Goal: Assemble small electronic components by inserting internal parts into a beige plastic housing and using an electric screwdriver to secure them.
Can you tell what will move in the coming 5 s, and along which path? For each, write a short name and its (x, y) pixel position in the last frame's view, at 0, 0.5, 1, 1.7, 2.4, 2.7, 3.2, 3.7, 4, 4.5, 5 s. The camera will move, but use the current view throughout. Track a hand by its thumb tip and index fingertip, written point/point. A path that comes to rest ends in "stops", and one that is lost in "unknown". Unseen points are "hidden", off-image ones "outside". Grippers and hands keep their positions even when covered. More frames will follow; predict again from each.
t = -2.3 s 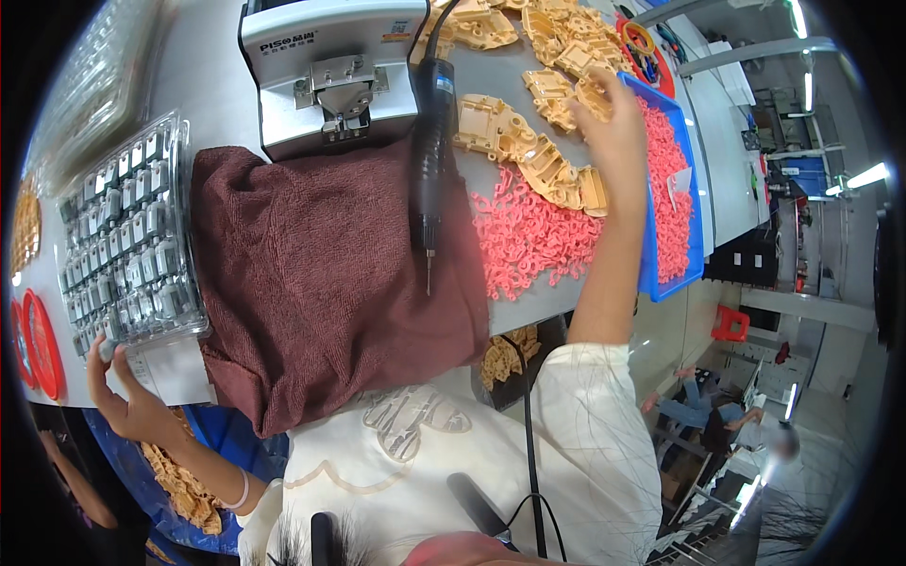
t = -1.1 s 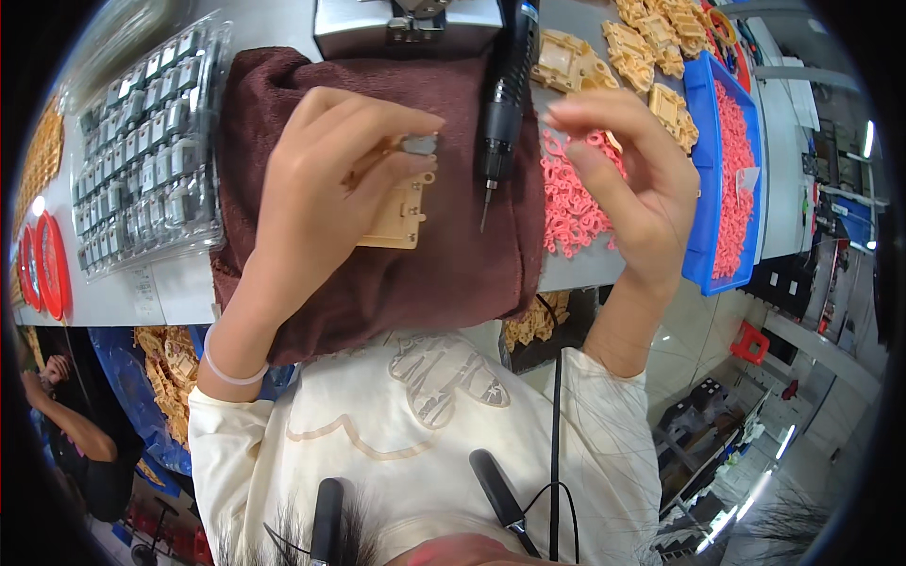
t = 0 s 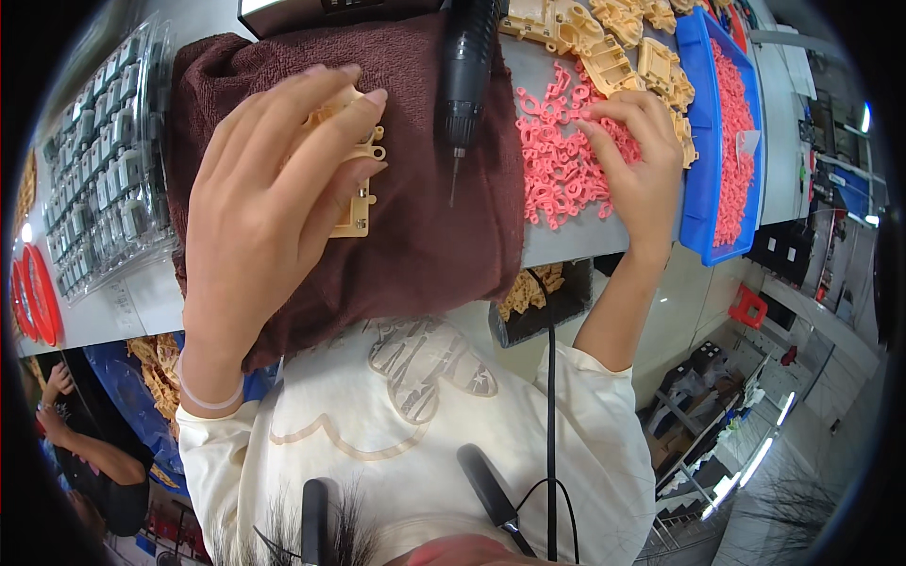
beige plastic housing: (347, 167) (339, 165) (336, 165) (330, 135) (340, 145) (343, 147) (343, 146) (340, 146) (343, 151) (359, 153) (352, 129)
small grey motor: hidden (355, 129) (356, 128) (346, 95) (355, 96) (353, 95) (356, 95) (348, 97) (353, 93) (360, 86) (367, 80)
pink plastic motor bracket: (583, 119) (601, 96) (539, 89) (459, 89) (387, 67) (413, 117) (462, 110) (379, 93) (362, 90) (372, 95) (366, 80)
left hand: (343, 166)/(366, 104) (344, 234)/(359, 91) (354, 251)/(367, 91) (363, 209)/(355, 42) (374, 204)/(342, 33) (377, 207)/(346, 27) (368, 206)/(349, 35) (357, 199)/(324, 30) (381, 205)/(352, 28) (373, 207)/(344, 45) (375, 184)/(351, 26)
right hand: (585, 126)/(594, 115) (601, 106)/(615, 56) (570, 93)/(552, 77) (478, 86)/(452, 64) (397, 88)/(350, 41) (382, 82)/(380, 39) (473, 123)/(470, 96) (408, 92)/(390, 72) (373, 101)/(366, 70) (373, 121)/(374, 86) (470, 63)/(493, 14)

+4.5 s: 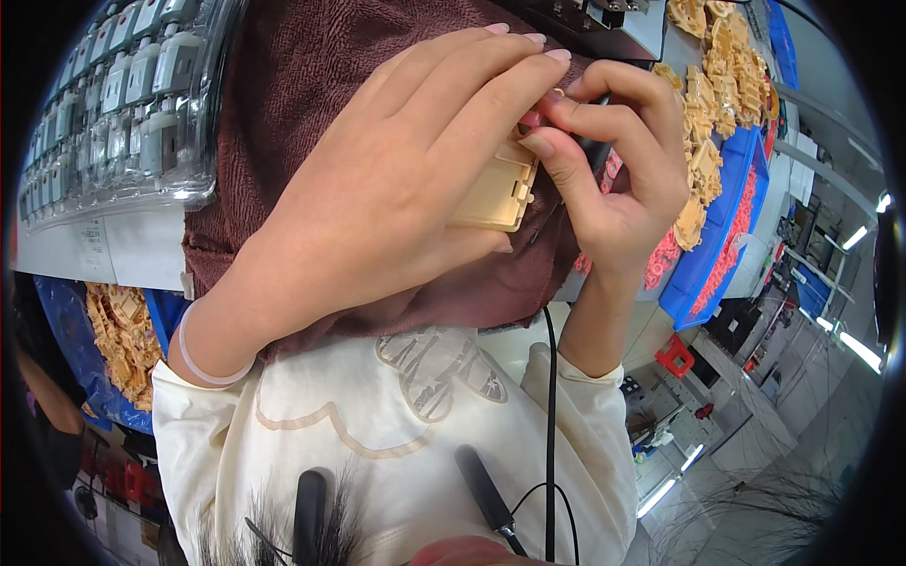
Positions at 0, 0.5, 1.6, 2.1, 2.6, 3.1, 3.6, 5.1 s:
beige plastic housing: (504, 173) (510, 146) (538, 175) (570, 140) (585, 153) (590, 161) (582, 154) hidden
pink plastic motor bracket: (534, 116) (551, 107) (561, 123) hidden hidden hidden hidden hidden
black electric screwdriver: (615, 119) (615, 119) (838, 90) (844, 117) (850, 167) (854, 162) (836, 93) (810, 277)
left hand: (472, 220)/(564, 66) (484, 199)/(590, 58) (530, 133)/(563, 102) (572, 190)/(603, 166) (589, 197)/(605, 172) (594, 203)/(602, 178) (580, 199)/(596, 180) (558, 173)/(596, 159)
right hand: (516, 139)/(546, 111) (610, 124)/(643, 88) unknown

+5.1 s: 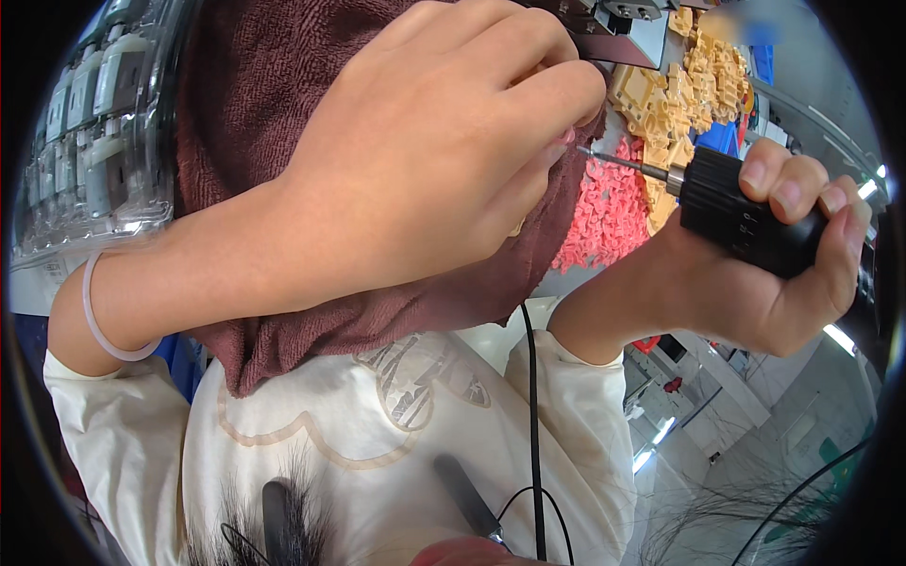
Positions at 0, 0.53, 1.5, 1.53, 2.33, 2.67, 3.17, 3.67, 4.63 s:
black electric screwdriver: (810, 248) (804, 237) (801, 238) (799, 241) (800, 223) (796, 221) (778, 224) (774, 221) (744, 74)
left hand: (531, 136)/(575, 119) (525, 130)/(578, 112) (540, 117)/(575, 108) (540, 117)/(576, 107) (531, 112)/(564, 80) (526, 116)/(556, 76) (515, 120)/(546, 67) (536, 115)/(562, 55) (571, 57)/(565, 22)
right hand: (856, 246)/(835, 208) (850, 232)/(828, 186) (862, 293)/(850, 210) (861, 292)/(850, 209) (845, 259)/(834, 204) (838, 242)/(819, 184) (810, 243)/(796, 173) (806, 171)/(798, 151) unknown

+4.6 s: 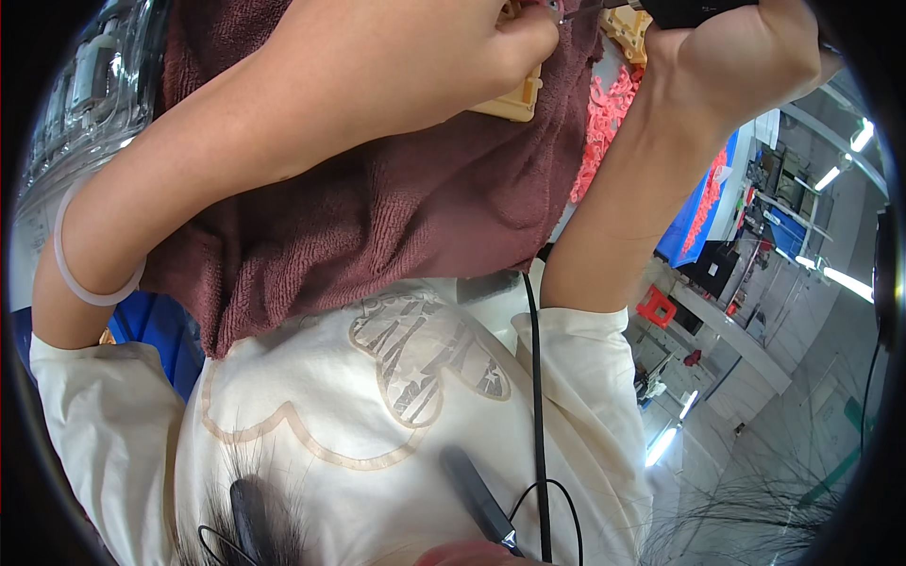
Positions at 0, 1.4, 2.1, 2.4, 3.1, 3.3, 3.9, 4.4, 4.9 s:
beige plastic housing: (512, 74) (502, 39) (478, 112) (474, 82) (480, 59) (480, 59) (480, 59) (459, 93) (477, 99)
small grey motor: hidden hidden (511, 57) (520, 43) (548, 35) (548, 35) (548, 35) (509, 35) (527, 45)
pink plastic motor bracket: (556, 8) outside (508, 57) (516, 42) (543, 33) (543, 33) (543, 33) (508, 35) (522, 45)
black electric screwdriver: (736, 8) hidden (760, 106) (757, 111) (664, 175) (636, 205) (773, 217) (777, 119) (778, 125)
maroon towel: (375, 149) (375, 149) (375, 149) (375, 149) (346, 116) (336, 111) (400, 148) stops
left hand: (552, 8)/outside outside (461, 59)/(505, 29) (433, 104)/(477, 25) (311, 252)/(315, 226) (330, 219)/(342, 192) (329, 243)/(344, 190) (499, 49)/(518, 8) (518, 57)/(537, 23)

